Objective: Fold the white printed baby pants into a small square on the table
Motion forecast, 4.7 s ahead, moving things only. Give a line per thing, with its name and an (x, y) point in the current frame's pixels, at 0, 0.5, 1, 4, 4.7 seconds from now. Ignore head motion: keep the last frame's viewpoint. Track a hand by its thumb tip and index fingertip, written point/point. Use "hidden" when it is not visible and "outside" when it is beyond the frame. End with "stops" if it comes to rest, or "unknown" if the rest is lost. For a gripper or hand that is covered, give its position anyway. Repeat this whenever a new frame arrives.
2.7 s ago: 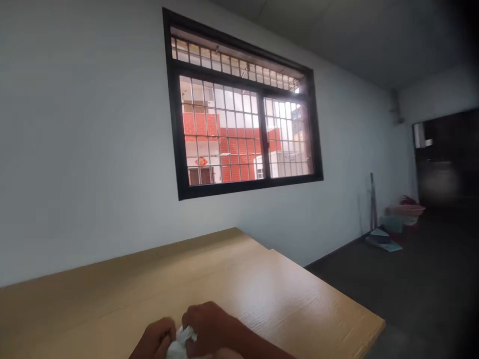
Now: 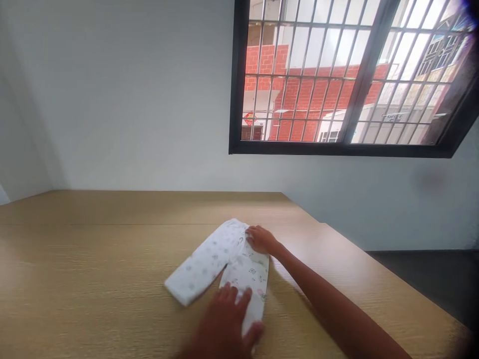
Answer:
white printed baby pants: (231, 259) (247, 297) (255, 296) (238, 274) (239, 277)
left hand: (259, 324)/(249, 287) outside/(195, 327) (167, 304)/(174, 300) (246, 321)/(252, 299) (254, 276)/(253, 256)
right hand: (249, 238)/(247, 236) (299, 347)/(286, 312) (328, 331)/(323, 328) (287, 295)/(276, 281) (270, 257)/(274, 260)

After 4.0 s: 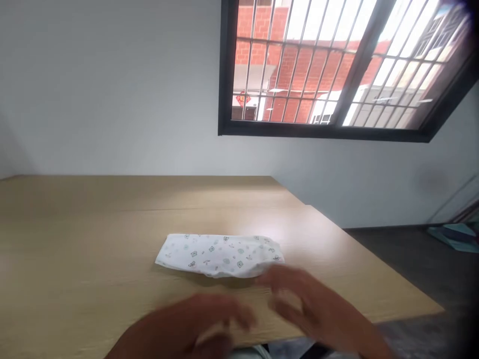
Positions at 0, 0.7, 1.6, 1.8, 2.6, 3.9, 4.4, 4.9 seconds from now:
white printed baby pants: (221, 255) (225, 256) (192, 247) (189, 251) (195, 250) (205, 246) (210, 241) (207, 240)
left hand: (227, 300)/(234, 278) (239, 255)/(239, 236) (178, 209)/(192, 221) (181, 225)/(186, 227) (204, 250)/(205, 233) (218, 278)/(222, 265) (199, 267)/(211, 258) (198, 258)/(201, 248)
right hand: (269, 272)/(260, 259) (256, 236)/(260, 238) (191, 206)/(195, 209) (196, 230)/(196, 229) (208, 249)/(207, 243) (231, 237)/(224, 231) (228, 246)/(232, 246) (223, 236)/(221, 236)

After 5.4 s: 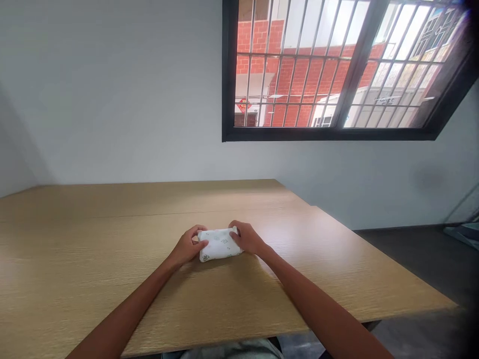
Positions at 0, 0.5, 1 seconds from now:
left hand: (208, 241)/(208, 232) (216, 248)/(221, 232) (206, 242)/(206, 228)
right hand: (233, 232)/(231, 231) (217, 243)/(214, 229) (231, 233)/(232, 221)

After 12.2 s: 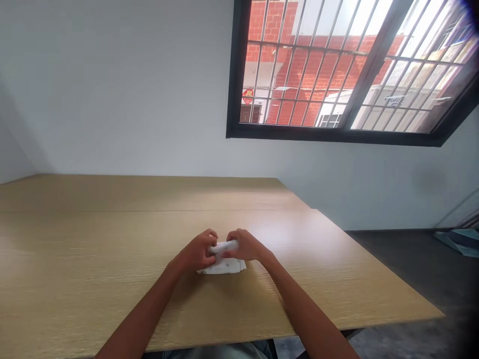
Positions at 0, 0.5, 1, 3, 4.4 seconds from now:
white printed baby pants: (224, 258) (259, 323) (233, 298) (223, 288) (214, 258)
left hand: (212, 257)/(212, 253) outside/(226, 344) (181, 255)/(193, 243) (136, 306)/(139, 298) (224, 260)/(226, 247)
right hand: (224, 256)/(230, 247) (281, 314)/(249, 334) (271, 252)/(270, 247) (279, 349)/(275, 327) (231, 244)/(232, 237)

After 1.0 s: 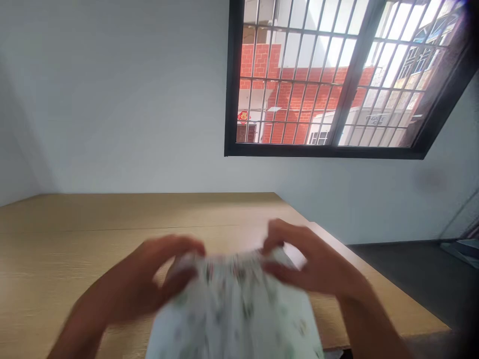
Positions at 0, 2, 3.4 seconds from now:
white printed baby pants: (234, 309) (224, 306) (215, 274)
left hand: (186, 266)/(196, 255) (138, 325)/(140, 317) (225, 276)/(227, 262)
right hand: (266, 260)/(265, 255) outside/(278, 345) (231, 259)/(232, 251)

